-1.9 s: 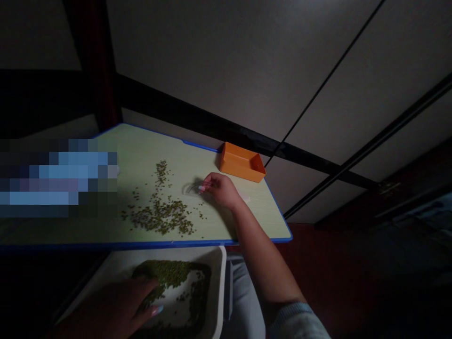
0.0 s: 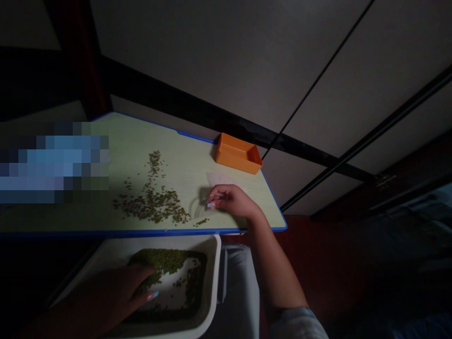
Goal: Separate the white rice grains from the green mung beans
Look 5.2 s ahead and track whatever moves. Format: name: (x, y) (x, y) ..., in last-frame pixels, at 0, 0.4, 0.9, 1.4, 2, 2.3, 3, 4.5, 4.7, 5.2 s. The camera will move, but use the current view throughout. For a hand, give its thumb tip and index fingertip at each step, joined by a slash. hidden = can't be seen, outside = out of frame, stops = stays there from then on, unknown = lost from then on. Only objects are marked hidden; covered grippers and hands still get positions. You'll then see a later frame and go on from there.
small clear plastic scoop: (200, 206) (216, 202) (208, 210) (205, 214) (202, 216) (203, 214) (199, 209) (195, 211) (195, 213) (192, 219)
right hand: (207, 206)/(210, 204) (220, 202)/(222, 204) (215, 206)/(209, 204) (211, 209)/(204, 206) (207, 213)/(202, 211) (207, 210)/(204, 209) (201, 206)/(202, 208) (201, 210)/(197, 208) (201, 210)/(198, 209) (195, 214)/(200, 221)

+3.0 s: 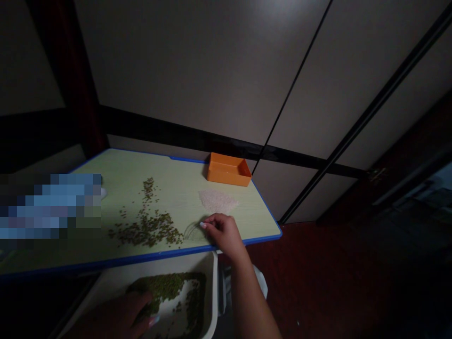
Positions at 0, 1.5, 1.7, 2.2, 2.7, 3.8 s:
small clear plastic scoop: (194, 229) (191, 231) (191, 233) (187, 239) (186, 240) (191, 228)
right hand: (196, 225)/(198, 227) (196, 229)/(193, 227) (197, 229)/(193, 228) (190, 234)/(196, 240) (185, 239)/(191, 246) (202, 220)/(209, 232)

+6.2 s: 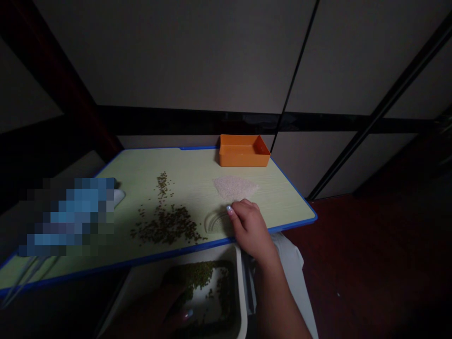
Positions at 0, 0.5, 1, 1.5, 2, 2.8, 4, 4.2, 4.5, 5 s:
small clear plastic scoop: (215, 221) (215, 222) (215, 222) (214, 223) (213, 227) (215, 223) (211, 226) (211, 228) (211, 228) (207, 228)
right hand: (225, 211)/(230, 226) (223, 213)/(225, 224) (225, 213)/(225, 221) (221, 215)/(224, 222) (221, 217)/(223, 223) (224, 215)/(225, 223) (223, 217)/(223, 226) (223, 219)/(223, 227) (223, 220)/(224, 229) (219, 221)/(221, 231)

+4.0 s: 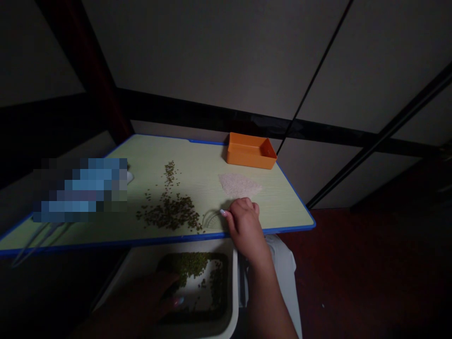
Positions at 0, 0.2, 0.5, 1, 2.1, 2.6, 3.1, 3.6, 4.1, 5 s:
small clear plastic scoop: (213, 219) (212, 221) (213, 221) (209, 220) (211, 217) (222, 213) (220, 212) (215, 215) stops
right hand: (224, 212)/(224, 221) (224, 214)/(224, 222) (225, 214)/(225, 223) (220, 215)/(221, 224) (223, 213)/(224, 224) (232, 208)/(232, 217) (231, 207)/(229, 215) (227, 210)/(226, 219) stops

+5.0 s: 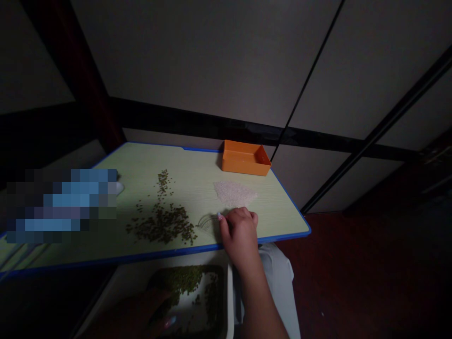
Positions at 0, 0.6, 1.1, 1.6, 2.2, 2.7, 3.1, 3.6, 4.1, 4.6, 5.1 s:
small clear plastic scoop: (208, 222) (230, 202) (190, 233) (193, 226) (209, 220) (219, 215) (214, 219) (212, 227) (213, 227) (205, 228) (212, 230)
right hand: (221, 217)/(219, 226) (237, 200)/(237, 206) (194, 230)/(202, 242) (202, 225)/(206, 235) (221, 215)/(224, 228) (230, 211)/(228, 218) (224, 214)/(225, 223) (223, 219)/(223, 229) (223, 220)/(226, 231) (216, 220)/(218, 231) (223, 222)/(224, 234)

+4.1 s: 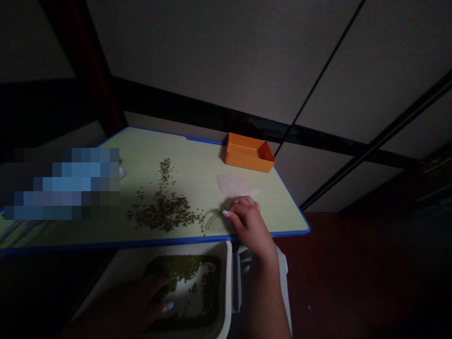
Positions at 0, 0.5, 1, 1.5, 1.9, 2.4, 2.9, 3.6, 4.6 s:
small clear plastic scoop: (213, 219) (206, 220) (212, 222) (209, 223) (208, 222) (205, 222) (210, 217) (215, 213) (235, 198)
right hand: (224, 213)/(226, 224) (216, 212)/(219, 223) (223, 215)/(224, 226) (220, 215)/(225, 228) (220, 214)/(222, 226) (216, 215)/(220, 228) (220, 212)/(223, 224) (225, 209)/(226, 220) (247, 195)/(243, 205)

